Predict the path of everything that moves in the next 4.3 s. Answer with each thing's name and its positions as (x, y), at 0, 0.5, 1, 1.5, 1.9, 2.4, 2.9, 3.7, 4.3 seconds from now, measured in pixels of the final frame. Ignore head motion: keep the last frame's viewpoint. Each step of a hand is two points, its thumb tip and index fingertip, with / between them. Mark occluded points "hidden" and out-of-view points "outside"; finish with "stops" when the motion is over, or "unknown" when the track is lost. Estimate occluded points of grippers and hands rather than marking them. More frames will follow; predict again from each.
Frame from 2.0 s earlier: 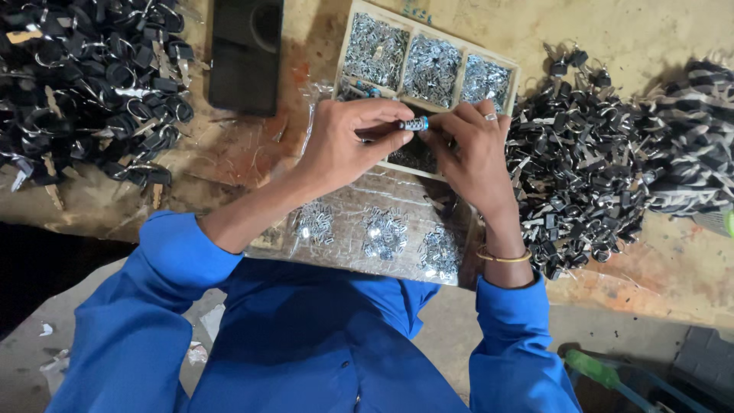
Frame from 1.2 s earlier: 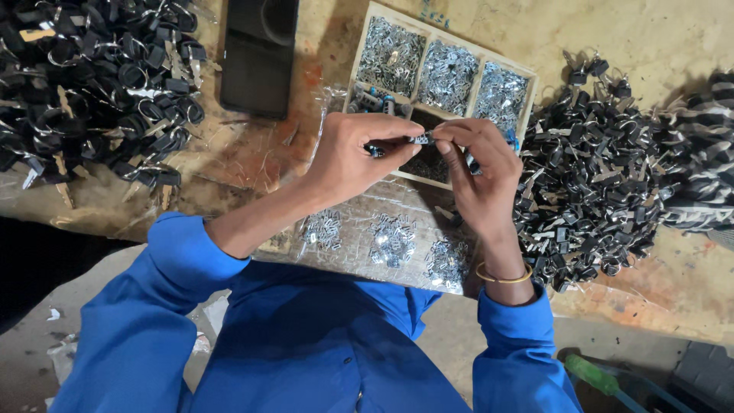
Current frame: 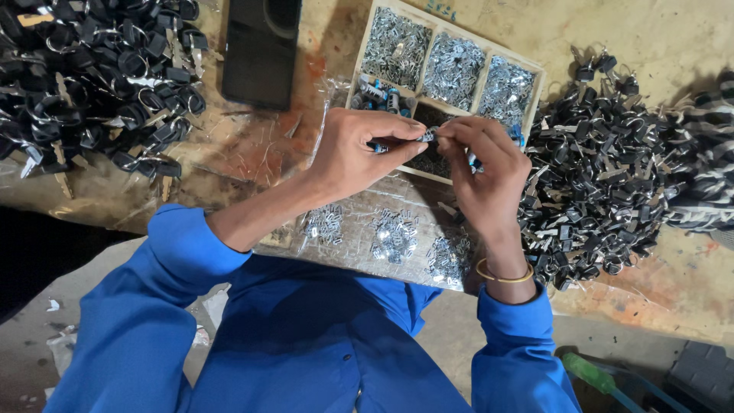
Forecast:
right hand: (445, 138)/(445, 127) (443, 143)/(443, 134) (433, 143)/(431, 133) (429, 142)/(429, 131) (431, 144)/(428, 129) (452, 138)/(446, 118) (448, 130)/(452, 127) (436, 143)/(441, 135) (441, 138)/(439, 127)

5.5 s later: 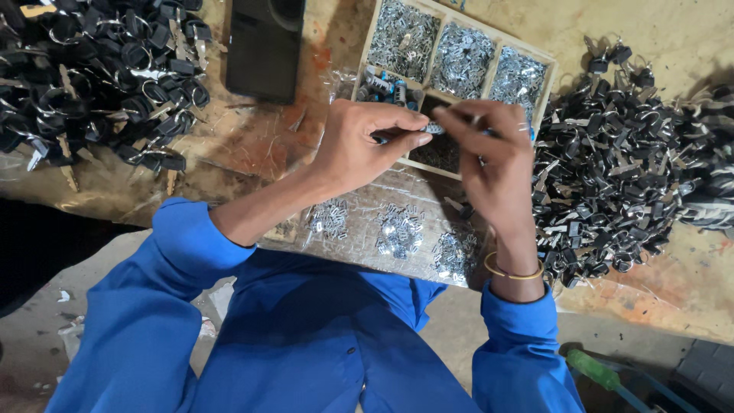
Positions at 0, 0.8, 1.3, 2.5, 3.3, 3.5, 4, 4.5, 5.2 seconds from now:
right hand: (458, 137)/(441, 113) (456, 131)/(462, 124) (452, 127)/(459, 125) (443, 144)/(443, 130) (446, 138)/(448, 126) (444, 143)/(443, 127) (449, 135)/(451, 131) (454, 131)/(456, 125) (468, 218)/(473, 206)

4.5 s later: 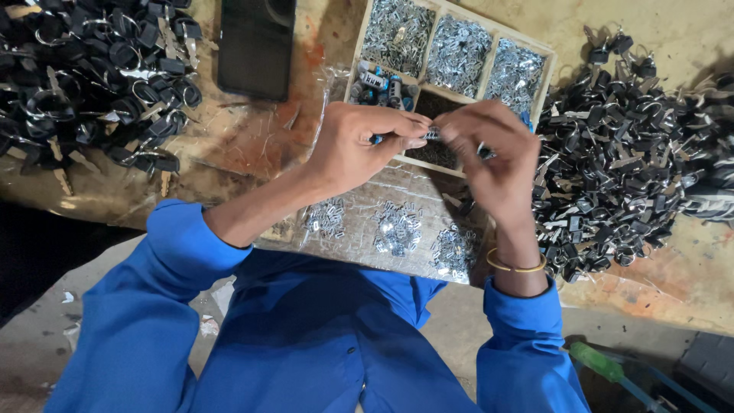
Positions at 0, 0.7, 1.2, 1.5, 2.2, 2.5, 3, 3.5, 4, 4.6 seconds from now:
silver lock cylinder with blue end: (431, 134) (433, 125) (421, 137) (348, 202) (349, 251) (344, 248) (329, 247) (367, 255) (371, 256) (380, 267)
left hand: (411, 135)/(418, 129) (416, 131)/(420, 118) (405, 144)/(409, 127) (339, 210)/(338, 187) (340, 260)/(338, 249) (335, 259)/(335, 252) (317, 261)/(316, 247) (357, 267)/(356, 254) (363, 269)/(361, 255) (368, 276)/(368, 269)
right hand: (450, 126)/(452, 120) (466, 214)/(472, 202) (354, 261)/(358, 244) (353, 270)/(349, 255) (363, 259)/(381, 236) (352, 260)/(353, 251) (351, 257)/(360, 241) (393, 264)/(402, 261) (383, 264)/(390, 262) (413, 268)/(417, 252)

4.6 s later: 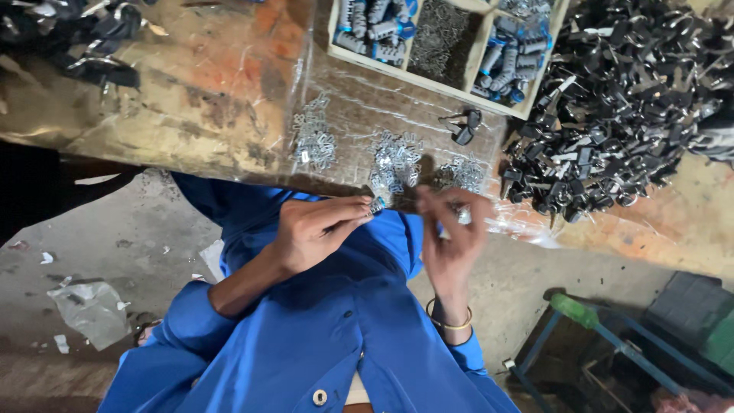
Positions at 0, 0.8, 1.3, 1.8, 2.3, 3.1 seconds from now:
right hand: (411, 207)/(416, 189) (384, 209)/(388, 204) (378, 209)/(397, 199) (411, 214)/(424, 197) (387, 215)/(392, 208) (373, 223)/(376, 209)

